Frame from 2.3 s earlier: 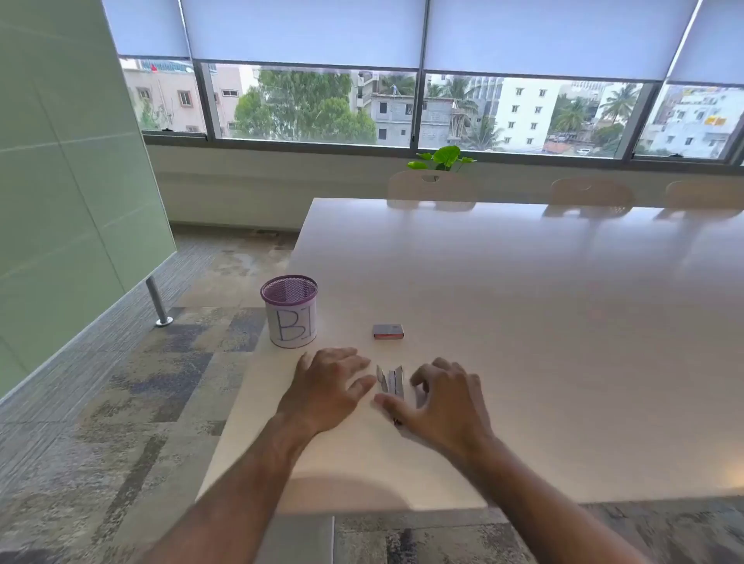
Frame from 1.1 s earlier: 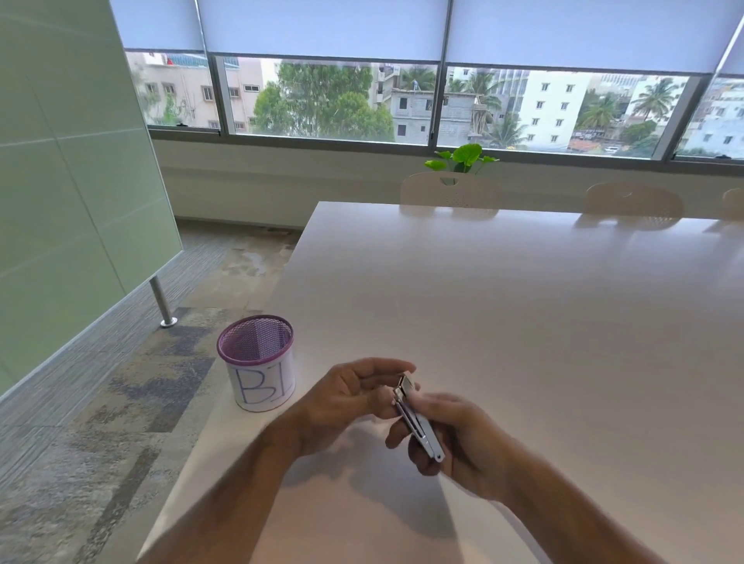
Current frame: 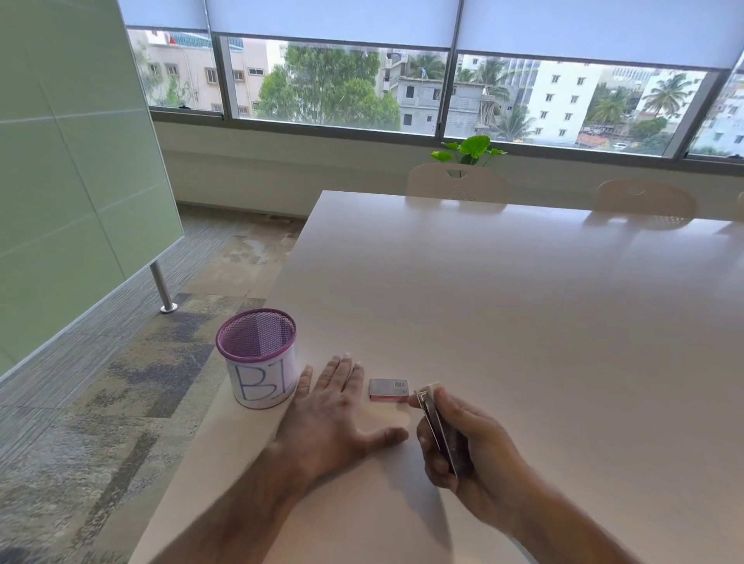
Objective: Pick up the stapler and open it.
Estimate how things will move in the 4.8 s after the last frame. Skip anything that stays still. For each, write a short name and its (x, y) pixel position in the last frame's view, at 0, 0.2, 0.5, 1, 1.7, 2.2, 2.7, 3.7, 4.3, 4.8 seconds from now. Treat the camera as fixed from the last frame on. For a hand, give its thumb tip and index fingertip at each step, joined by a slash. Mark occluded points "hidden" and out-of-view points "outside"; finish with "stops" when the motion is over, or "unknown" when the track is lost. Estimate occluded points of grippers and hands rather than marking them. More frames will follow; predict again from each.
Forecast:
metal stapler: (439, 433) (442, 432) (442, 432) (441, 430) (445, 431) (443, 426) (426, 408) (410, 398) (414, 400) (389, 403)
left hand: (403, 428)/(359, 356) (405, 428)/(359, 356) (404, 429)/(359, 356) (404, 429)/(359, 356) (404, 429)/(359, 355) (404, 396)/(371, 354) (401, 367)/(423, 372) (400, 379)/(423, 370) (393, 377)/(423, 369) (351, 347)/(383, 336)
right hand: (432, 391)/(409, 406) (433, 389)/(409, 408) (431, 386)/(408, 410) (431, 387)/(406, 407) (441, 380)/(405, 411) (434, 383)/(413, 397) (415, 395)/(405, 379) (399, 402)/(397, 401) (405, 403)/(398, 404) (408, 387)/(407, 386)

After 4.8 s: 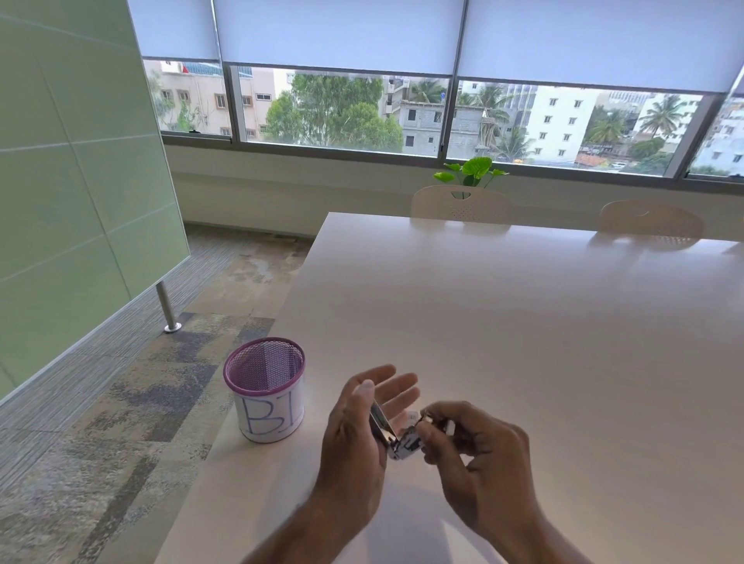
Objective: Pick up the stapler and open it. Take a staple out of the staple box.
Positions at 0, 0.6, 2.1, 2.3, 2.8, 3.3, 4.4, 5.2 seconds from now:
metal stapler: (402, 441) (436, 400) (465, 497) (466, 498) (461, 498) (454, 476) (457, 484) (454, 487)
left hand: (361, 379)/(395, 368) (361, 389)/(382, 374) (422, 457)/(425, 436) (420, 457)/(423, 438) (414, 454)/(418, 432) (395, 434)/(401, 418) (386, 449)/(392, 435) (384, 457)/(407, 433)
right hand: (422, 424)/(422, 424) (460, 390)/(463, 381) (425, 463)/(414, 484) (434, 477)/(413, 485) (456, 479)/(411, 471) (448, 460)/(443, 465) (427, 469)/(425, 471) (419, 476)/(418, 476)

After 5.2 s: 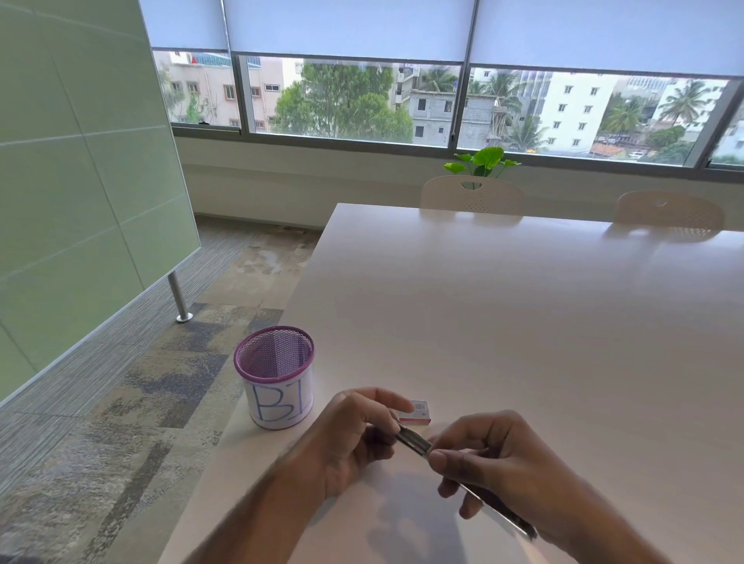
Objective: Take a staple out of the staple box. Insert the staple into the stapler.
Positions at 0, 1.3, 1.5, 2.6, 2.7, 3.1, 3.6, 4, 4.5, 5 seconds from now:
metal stapler: (463, 476) (450, 456) (445, 442) (449, 452) (450, 453) (441, 459) (442, 469) (434, 477) (442, 480) (442, 480)
short grey block of staples: hidden hidden hidden (381, 446) (384, 449) (368, 437) (359, 430) (362, 420) (258, 335) hidden
left hand: (393, 445)/(416, 422) (372, 373)/(403, 386) (374, 401)/(407, 392) (350, 374)/(391, 375) (353, 372)/(393, 376) (314, 365)/(367, 366) (302, 360)/(357, 357) (300, 352)/(358, 345) (218, 253)/(276, 266) (331, 289)/(336, 276)
right hand: (428, 464)/(427, 464) (423, 474)/(431, 458) (409, 478)/(420, 451) (429, 432)/(432, 434) (429, 433)/(433, 432) (426, 483)/(428, 454) (444, 491)/(437, 473) (428, 503)/(418, 469) (419, 428)/(416, 389) (421, 422)/(413, 391)

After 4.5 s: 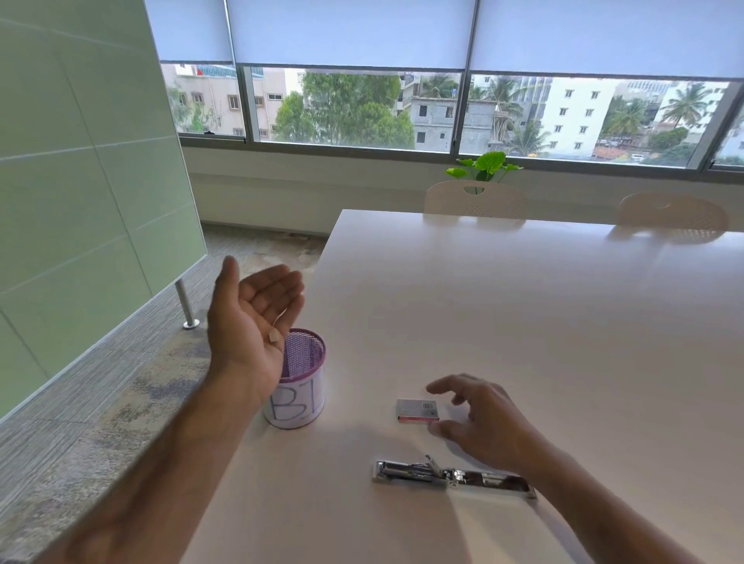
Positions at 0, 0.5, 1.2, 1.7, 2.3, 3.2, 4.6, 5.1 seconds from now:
left hand: (236, 258)/(289, 270) (344, 291)/(347, 279) (407, 381)/(401, 368) (419, 425)/(421, 389) (407, 419)/(419, 393) stops
right hand: (429, 427)/(424, 389) (430, 421)/(421, 391) (429, 420)/(420, 387) (428, 422)/(420, 387) (437, 427)/(430, 397) (445, 415)/(449, 425) (451, 394)/(458, 407) (445, 400)/(449, 407)

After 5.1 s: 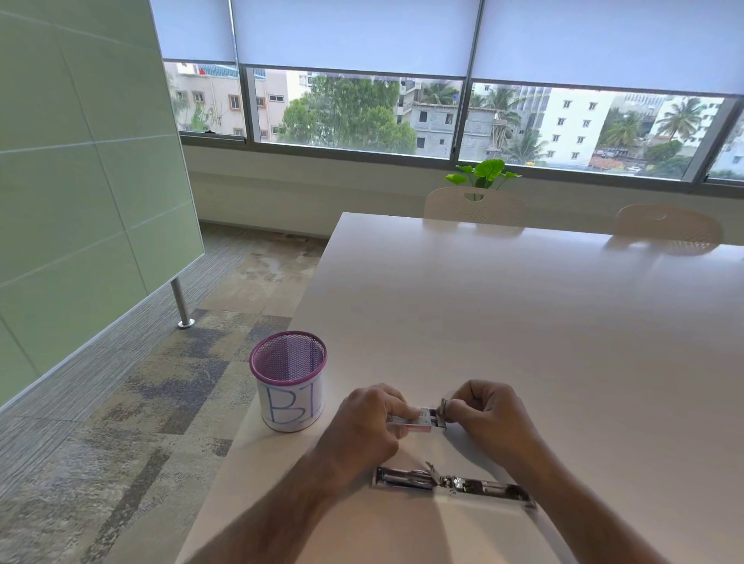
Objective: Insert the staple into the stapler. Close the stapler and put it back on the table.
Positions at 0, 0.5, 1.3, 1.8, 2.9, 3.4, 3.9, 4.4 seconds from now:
metal stapler: (453, 484) (453, 484) (453, 484) (453, 484) (453, 484) (445, 478) (454, 439) (464, 443)
thin silver staple strip: (442, 407) (434, 407) (438, 387) (431, 401) (433, 425) (444, 416) (456, 406) (468, 395)
left hand: (408, 429)/(424, 401) (407, 426)/(424, 401) (434, 384)/(442, 401) (431, 402)/(436, 414) (425, 496)/(413, 451) (410, 483)/(412, 471) (436, 440)/(431, 410) (444, 440)/(437, 421)
right hand: (445, 406)/(449, 415) (435, 409)/(440, 413) (440, 387)/(449, 399) (434, 399)/(431, 379) (434, 430)/(432, 426) (428, 487)/(418, 479) (450, 446)/(446, 435) (469, 410)/(464, 395)

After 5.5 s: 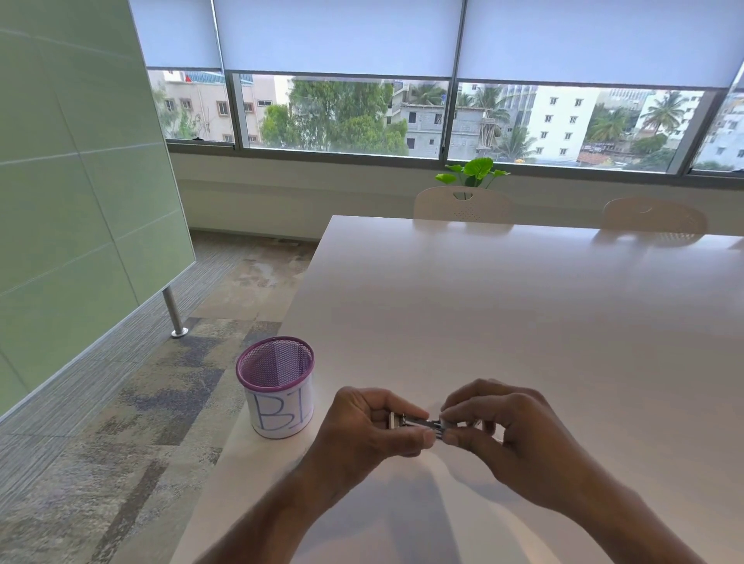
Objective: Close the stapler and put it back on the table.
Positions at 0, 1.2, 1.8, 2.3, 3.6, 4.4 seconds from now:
metal stapler: (456, 428) (456, 422) (458, 421) (455, 435) (457, 430) (428, 431)
left hand: (433, 442)/(429, 421) (438, 439)/(428, 417) (437, 443)/(428, 418) (442, 458)/(433, 434) (434, 443)/(428, 423) (364, 356)/(435, 384)
right hand: (446, 435)/(438, 429) (438, 439)/(438, 427) (471, 439)/(465, 405) (469, 447)/(471, 423) (469, 440)/(466, 394) (422, 433)/(413, 446)

